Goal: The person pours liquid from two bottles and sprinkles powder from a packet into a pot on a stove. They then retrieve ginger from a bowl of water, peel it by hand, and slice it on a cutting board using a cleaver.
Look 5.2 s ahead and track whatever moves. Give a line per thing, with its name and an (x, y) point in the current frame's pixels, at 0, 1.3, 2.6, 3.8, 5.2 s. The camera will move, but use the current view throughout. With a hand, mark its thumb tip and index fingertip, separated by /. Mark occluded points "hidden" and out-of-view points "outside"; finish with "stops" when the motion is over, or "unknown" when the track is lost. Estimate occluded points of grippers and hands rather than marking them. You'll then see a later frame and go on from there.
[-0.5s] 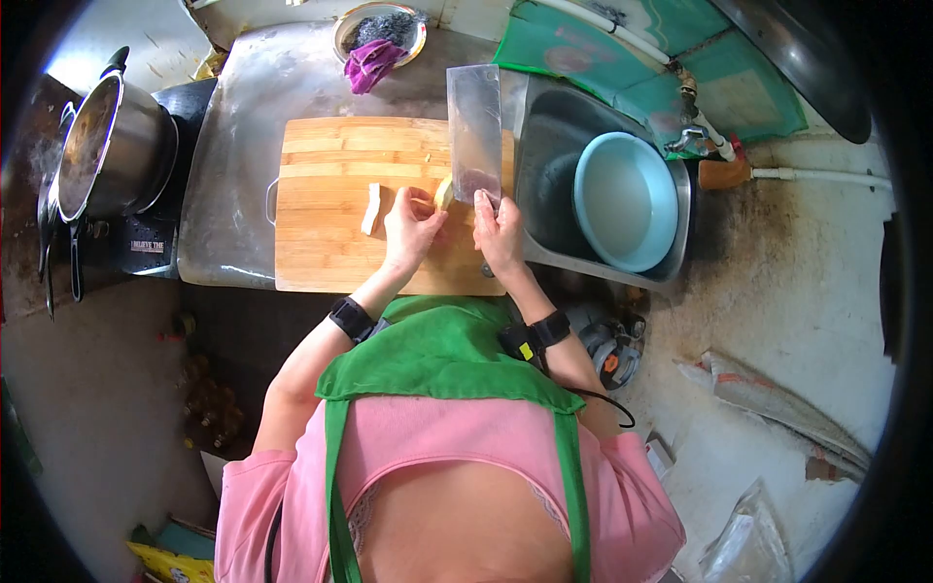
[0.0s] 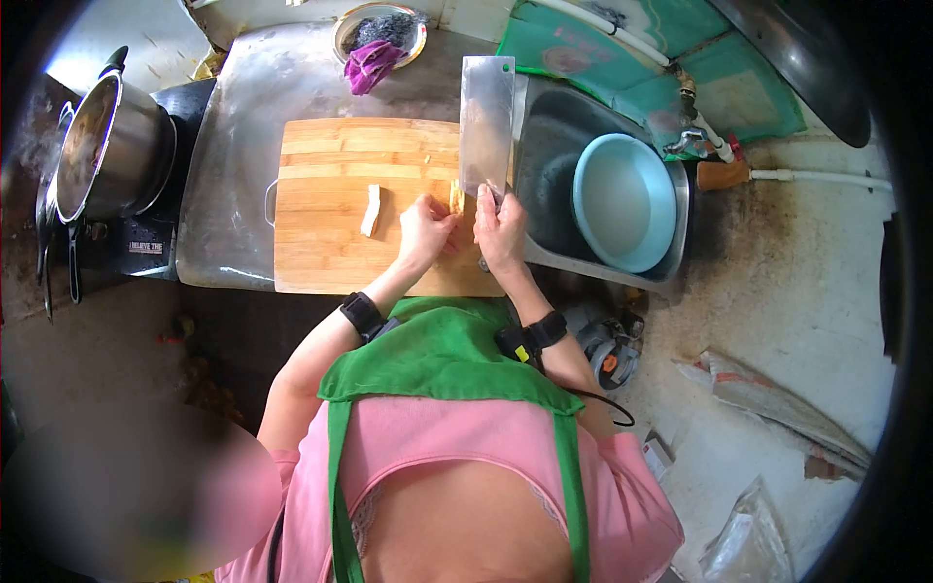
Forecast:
yellow ginger piece: (456, 198) (473, 198) (481, 194) (464, 190) (453, 185)
left hand: (460, 214)/(445, 213) (472, 210)/(457, 215) (482, 215)/(478, 229) (470, 205)/(463, 221) (459, 204)/(453, 228)
right hand: (480, 191)/(480, 207) (490, 194)/(491, 197) (501, 198)/(503, 211) (483, 189)/(486, 195) (485, 186)/(484, 188)

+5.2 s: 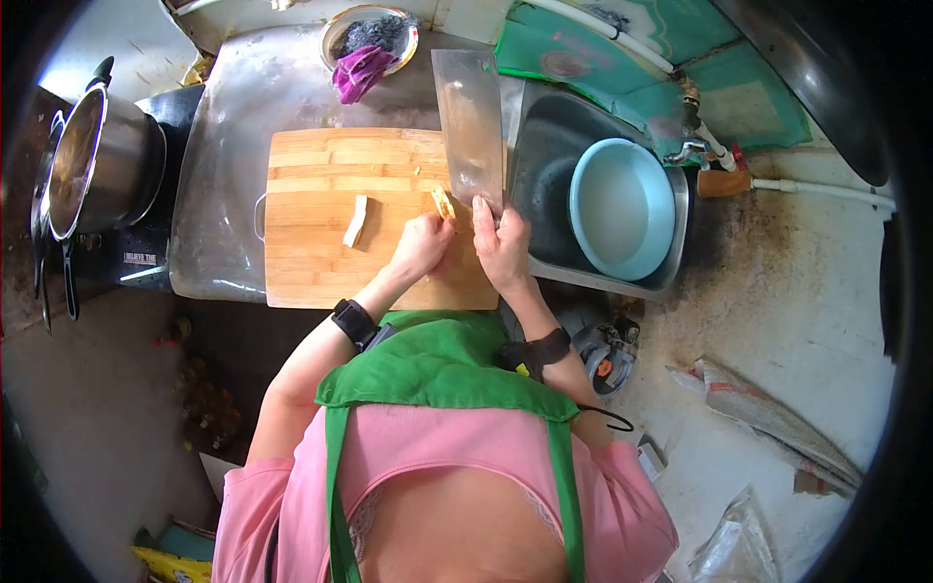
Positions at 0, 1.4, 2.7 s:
steel cleaver: (471, 128) (453, 140) (559, 110)
yellow ginger piece: (443, 203) (445, 205) (486, 183)
right hand: (477, 203)/(476, 204) (468, 204)/(470, 206) (526, 192)/(520, 196)

